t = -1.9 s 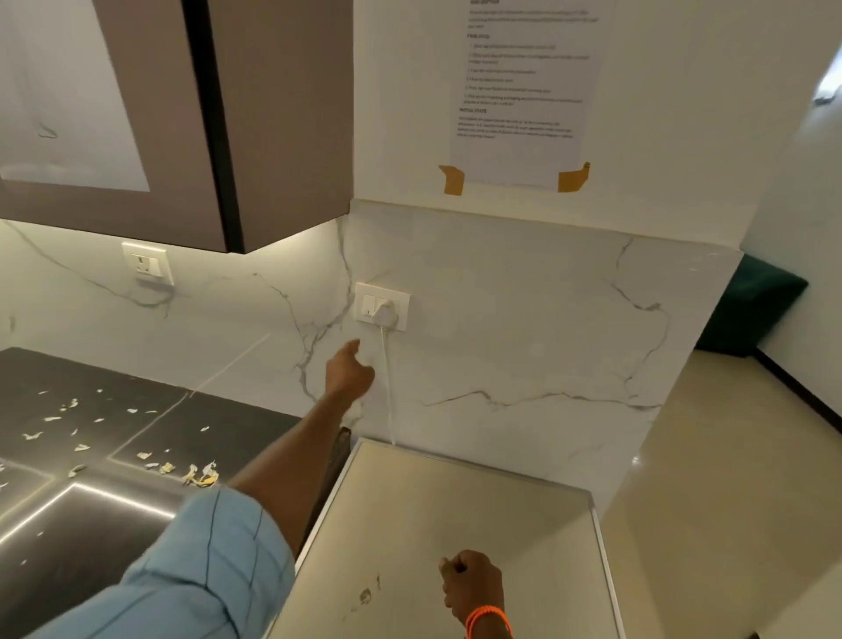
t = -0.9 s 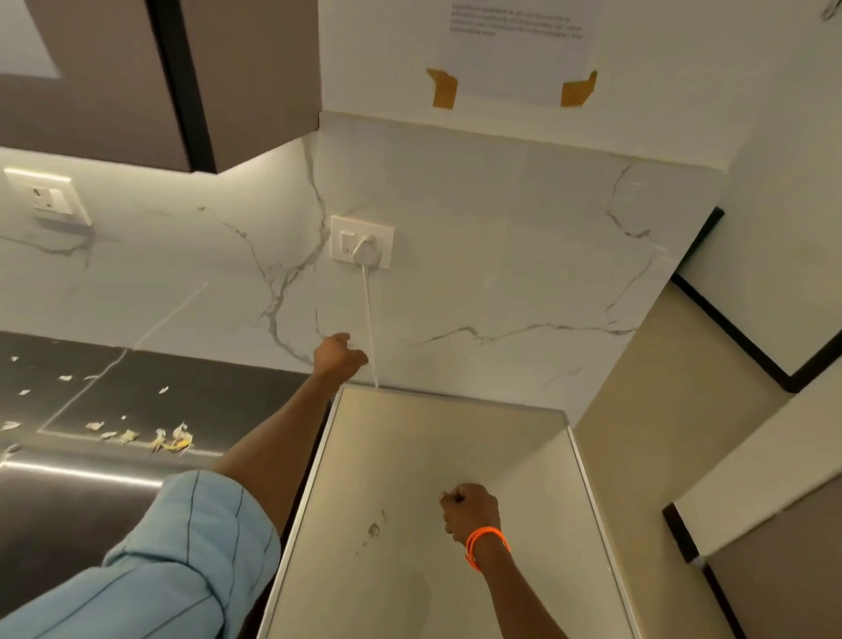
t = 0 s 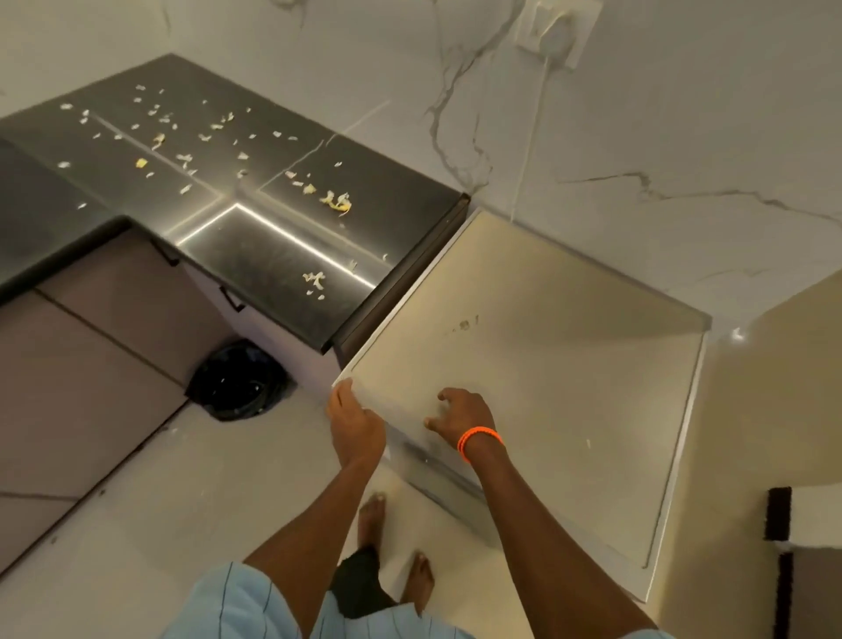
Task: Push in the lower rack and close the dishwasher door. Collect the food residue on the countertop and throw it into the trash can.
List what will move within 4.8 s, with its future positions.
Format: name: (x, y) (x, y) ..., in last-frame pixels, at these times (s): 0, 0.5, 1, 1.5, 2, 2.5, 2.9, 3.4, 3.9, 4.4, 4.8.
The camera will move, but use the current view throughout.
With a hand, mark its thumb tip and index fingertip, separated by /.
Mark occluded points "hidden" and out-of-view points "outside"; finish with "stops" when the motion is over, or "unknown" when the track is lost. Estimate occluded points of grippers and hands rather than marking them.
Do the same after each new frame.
left hand: (363, 409)/(355, 383) (361, 429)/(365, 416) (363, 423)/(348, 413) (353, 416)/(350, 415) (303, 383)/(299, 391) (278, 328)/(285, 329) (263, 291)/(273, 287) (254, 257)/(253, 241) (242, 237)/(251, 220) (252, 231)/(264, 210) (235, 212)/(242, 189)
right hand: (424, 422)/(441, 397) (426, 442)/(427, 409) (427, 443)/(427, 405) (428, 445)/(426, 408) (366, 375)/(382, 367) (297, 331)/(323, 304) (292, 306)/(323, 284) (272, 276)/(316, 275) (285, 235)/(315, 226) (286, 232)/(318, 233) (344, 226)/(378, 231)

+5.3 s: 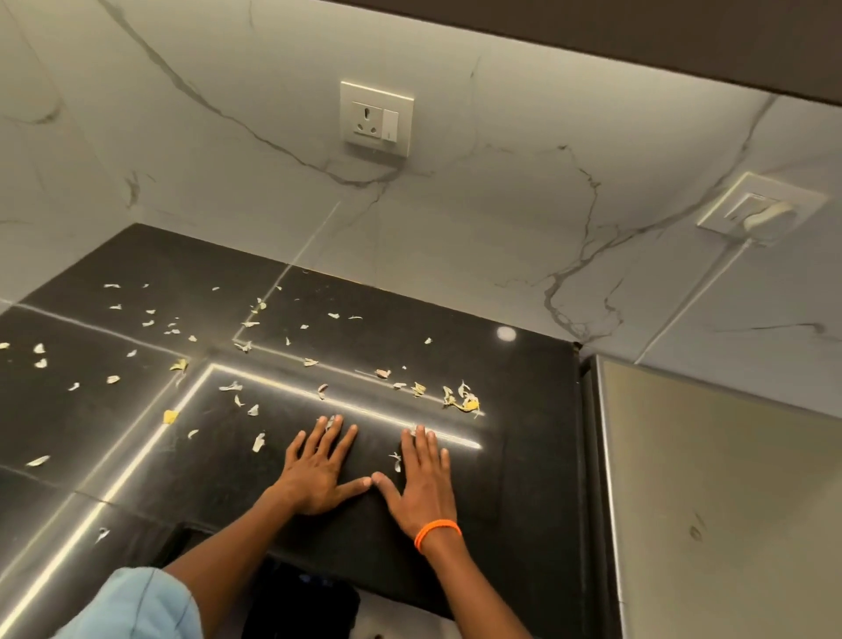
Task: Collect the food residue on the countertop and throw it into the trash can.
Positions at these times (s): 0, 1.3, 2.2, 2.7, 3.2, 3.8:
pile of white and yellow food peels: (309, 375) (306, 376) (295, 384) (290, 383) stops
left hand: (369, 477)/(351, 423) (254, 434)/(221, 422) stops
right hand: (382, 471)/(412, 426) (369, 408)/(389, 375) (386, 353)/(416, 332) (409, 417)/(438, 410) (372, 424)/(398, 413) (303, 427)/(339, 401)

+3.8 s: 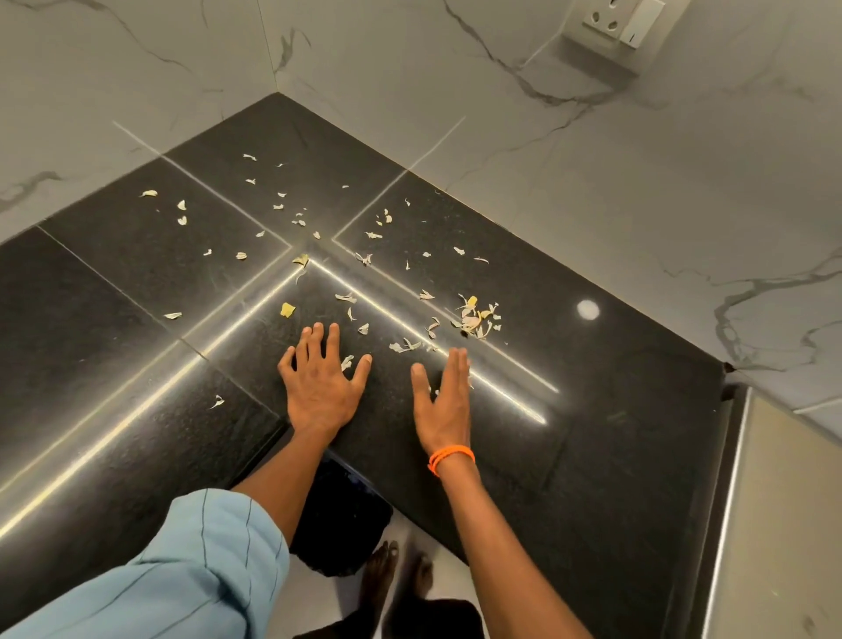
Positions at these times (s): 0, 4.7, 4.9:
pile of white and yellow food peels: (401, 306) (397, 291) (397, 287)
left hand: (364, 356)/(329, 329) (299, 266)/(284, 233) (318, 282)/(321, 250)
right hand: (419, 368)/(456, 351) (345, 320)/(384, 338) (341, 326)/(382, 347)

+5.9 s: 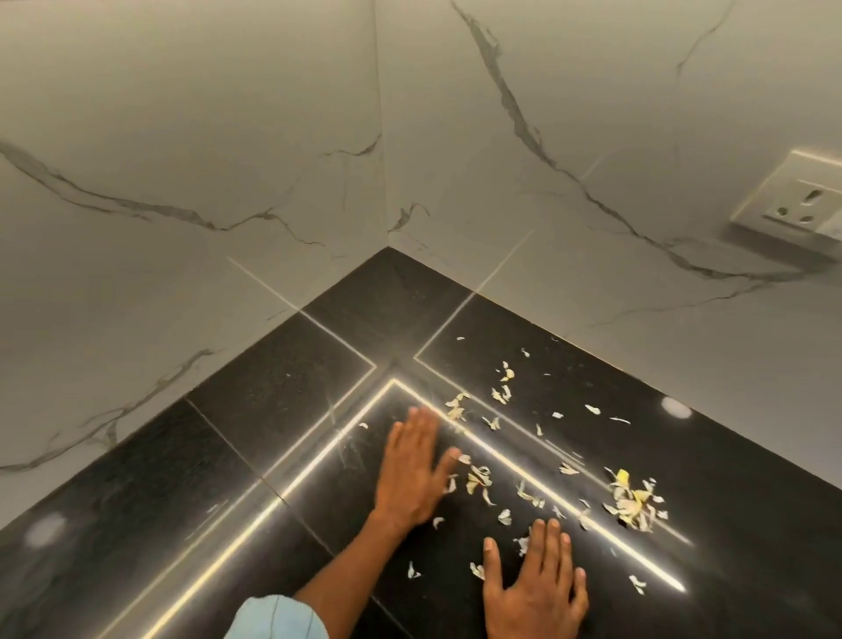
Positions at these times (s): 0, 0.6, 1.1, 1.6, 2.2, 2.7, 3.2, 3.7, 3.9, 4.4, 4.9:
pile of white and yellow food peels: (546, 474) (533, 480) (493, 482) (491, 485) (490, 484) (486, 482) (486, 481) (479, 532) (483, 537) (501, 553) (495, 551)
left hand: (454, 450)/(434, 412) (438, 437)/(406, 409) (435, 433)/(406, 406) (436, 432)/(407, 405) (432, 433)/(407, 404) (428, 425)/(387, 399) (423, 419)/(378, 401) (482, 522)/(483, 472) (431, 541)/(421, 488) (509, 521)/(502, 482) (498, 449)/(494, 420)
right hand: (493, 538)/(535, 528) (636, 502)/(690, 515) (508, 452)/(531, 415) (499, 411)/(509, 372) (430, 436)/(419, 402) (429, 377)/(427, 351) (511, 411)/(525, 386) (481, 517)/(481, 479) (618, 550)/(625, 529) (496, 513)/(507, 487) (482, 470)/(487, 435)

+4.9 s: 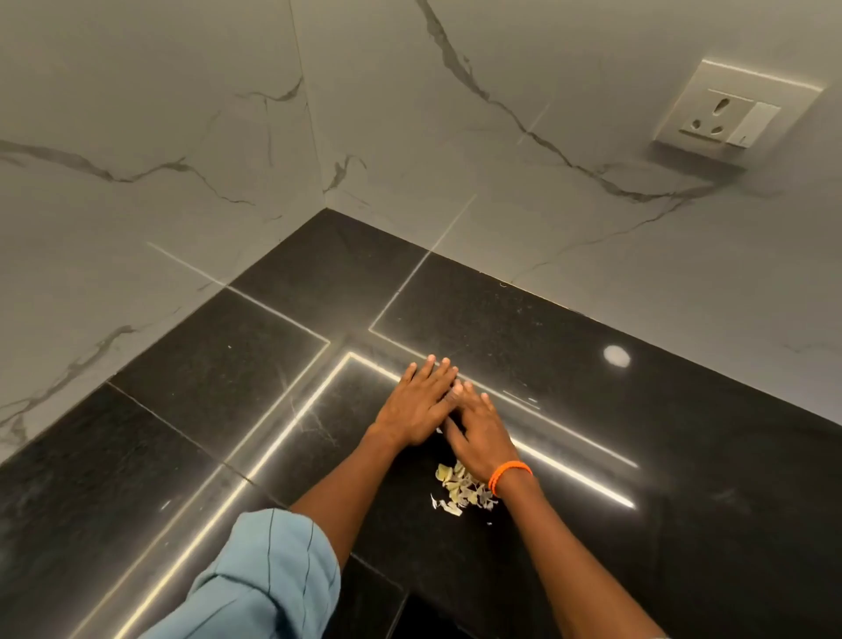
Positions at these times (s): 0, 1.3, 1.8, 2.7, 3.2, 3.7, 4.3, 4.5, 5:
pile of white and yellow food peels: (463, 486) (465, 476) (472, 460) (538, 528) outside outside outside outside outside
left hand: (457, 389)/(452, 364) (446, 527)/(450, 448) (476, 488)/(464, 469) (533, 575)/(532, 537) outside outside outside outside outside
right hand: (444, 412)/(446, 379) (449, 512)/(470, 451) (465, 481)/(469, 460) (534, 558)/(539, 523) outside outside outside outside outside

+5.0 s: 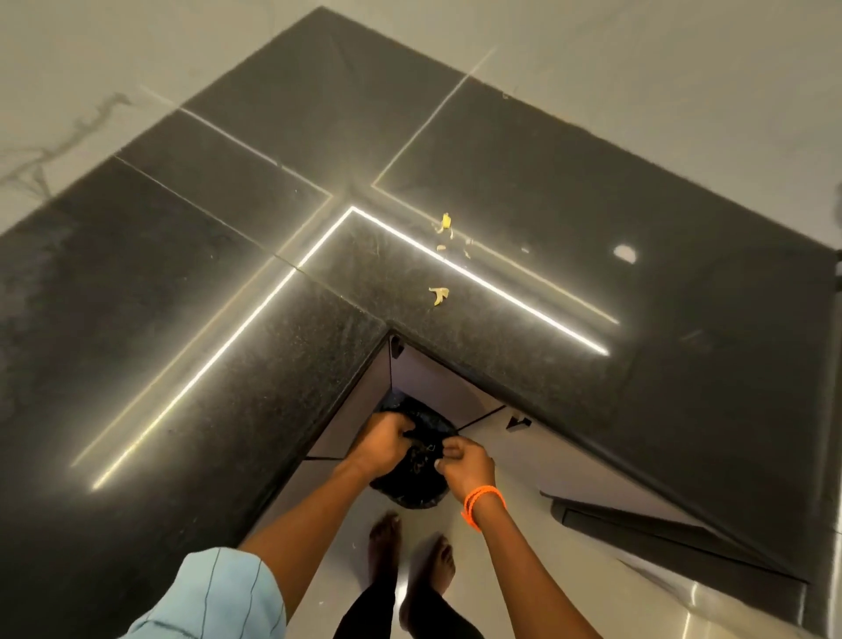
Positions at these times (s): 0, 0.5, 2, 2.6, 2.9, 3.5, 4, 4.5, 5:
small clump of yellow peel scraps: (443, 253) (443, 253) (446, 243) (449, 277) (442, 347) (410, 459) (406, 445) hidden hidden
left hand: (404, 438)/(409, 424) (443, 322)/(428, 304) (445, 248)/(446, 249) (455, 281)/(452, 272) (447, 348)/(447, 334) (408, 468)/(416, 458) (376, 477)/(387, 457) (394, 397)/(413, 386) (388, 368)/(402, 355)
right hand: (441, 469)/(443, 452) (461, 357)/(458, 343) (454, 261)/(455, 263) (457, 293)/(453, 274) (442, 355)/(445, 342) (402, 471)/(409, 456) (417, 496)/(416, 475) (483, 402)/(483, 393) (502, 289)/(543, 273)

